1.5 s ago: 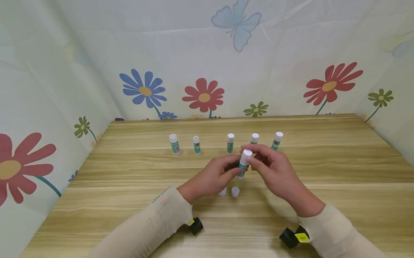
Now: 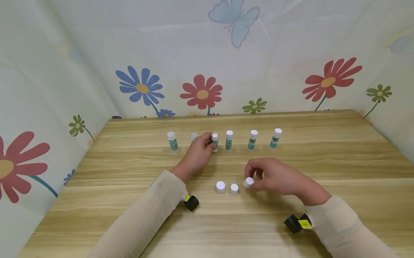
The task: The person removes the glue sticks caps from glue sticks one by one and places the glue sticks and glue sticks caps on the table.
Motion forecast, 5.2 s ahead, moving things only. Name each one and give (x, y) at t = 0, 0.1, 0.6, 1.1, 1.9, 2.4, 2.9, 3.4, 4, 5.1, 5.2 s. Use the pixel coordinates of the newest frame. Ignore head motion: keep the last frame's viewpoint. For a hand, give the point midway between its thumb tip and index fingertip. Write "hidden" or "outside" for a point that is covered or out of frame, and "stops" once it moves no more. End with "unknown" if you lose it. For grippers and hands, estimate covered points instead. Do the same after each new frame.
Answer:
white glue stick cap: (248, 182) (250, 184) (253, 188) stops
green and white glue stick: (229, 143) (229, 143) (229, 143) (229, 143) (229, 143) (229, 143) (229, 140) (230, 143) (230, 144) (244, 155) (245, 159)
white glue stick cap: (230, 133) (230, 133) (230, 133) (230, 133) (230, 133) (230, 133) (230, 134) (230, 135) (231, 134) (247, 148) (249, 152)
left hand: (219, 139) (218, 139) (215, 138) (214, 138) (225, 127) (236, 127) (234, 135) (233, 139) (234, 139) (249, 155) (251, 158)
right hand: (250, 182) (251, 183) (254, 187) (256, 190) (256, 190) (256, 190) (256, 190) (257, 190) (253, 188) (251, 151) (250, 153)

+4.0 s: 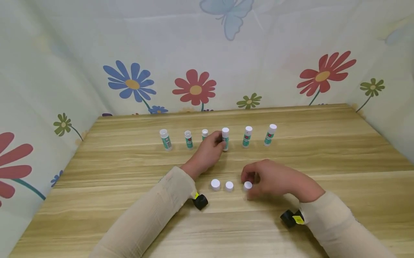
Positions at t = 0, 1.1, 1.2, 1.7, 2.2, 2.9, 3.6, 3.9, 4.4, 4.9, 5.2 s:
green and white glue stick: (225, 141) (238, 153) (240, 157) (242, 160) (242, 162) stops
white glue stick cap: (225, 131) (242, 145) (244, 150) stops
left hand: (228, 136) (244, 153) (246, 155) (247, 156) (247, 159) stops
right hand: (248, 186) (246, 149) (245, 151) (245, 151) (243, 151) (245, 151) (243, 150) (244, 148) (244, 152) (244, 147) (246, 151)

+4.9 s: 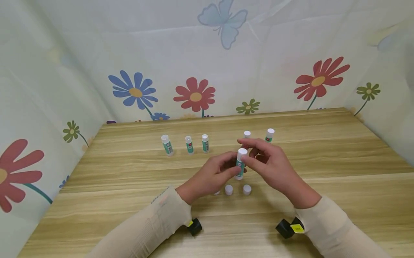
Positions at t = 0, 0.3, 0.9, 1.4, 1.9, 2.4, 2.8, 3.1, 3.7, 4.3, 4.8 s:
green and white glue stick: (240, 167) (239, 165) (240, 164) (237, 160) (231, 151) (226, 146) (227, 145) (227, 146) (227, 145) (229, 142) (229, 142)
white glue stick cap: (242, 153) (242, 153) (242, 153) (246, 149) (254, 157) (260, 173) (261, 187) stops
left hand: (246, 162) (246, 163) (246, 161) (242, 159) (235, 149) (230, 143) (230, 141) (229, 142) (229, 140) (240, 130) (253, 124)
right hand: (242, 149) (243, 153) (242, 153) (246, 147) (253, 156) (260, 173) (261, 184) stops

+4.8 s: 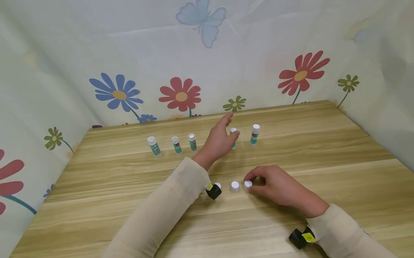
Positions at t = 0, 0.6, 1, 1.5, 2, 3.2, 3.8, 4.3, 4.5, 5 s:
green and white glue stick: (234, 141) (235, 139) (236, 139) (237, 137) (238, 138) (245, 159) (245, 160) (246, 163) (247, 164) (246, 168)
white glue stick cap: (233, 130) (235, 132) (236, 133) (237, 128) (240, 127) (248, 149) (249, 150) (251, 153) stops
left hand: (238, 121) (239, 137) (240, 140) (242, 138) (246, 138) (254, 158) (253, 160) (255, 163) stops
right hand: (248, 183) (249, 183) (249, 184) (250, 179) (258, 148) (248, 150) stops

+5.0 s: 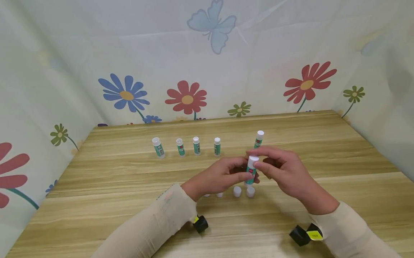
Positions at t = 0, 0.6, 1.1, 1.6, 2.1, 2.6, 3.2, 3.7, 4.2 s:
green and white glue stick: (250, 173) (249, 169) (247, 174) (248, 168) (245, 174) (236, 165) (216, 159) stops
white glue stick cap: (253, 160) (253, 158) (251, 162) (254, 158) (251, 163) (259, 157) (264, 183) (263, 191) (263, 192)
left hand: (257, 171) (257, 169) (253, 173) (256, 169) (252, 174) (242, 166) (223, 159) (223, 160) (225, 156)
right hand: (253, 158) (253, 159) (251, 160) (254, 159) (252, 162) (260, 156) (265, 183) (265, 191) (265, 191)

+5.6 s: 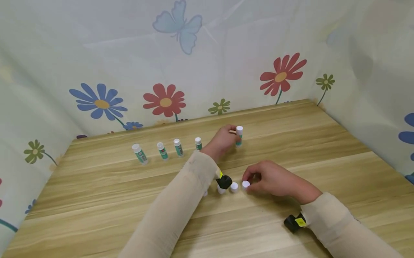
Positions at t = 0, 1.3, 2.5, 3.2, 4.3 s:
green and white glue stick: (239, 138) (232, 132) (205, 155) (206, 161) (206, 165)
white glue stick cap: (239, 130) (232, 121) (206, 144) (207, 148) (210, 151)
left hand: (243, 135) (236, 128) (212, 151) (212, 155) (212, 159)
right hand: (247, 186) (246, 162) (207, 144) (209, 146) (212, 149)

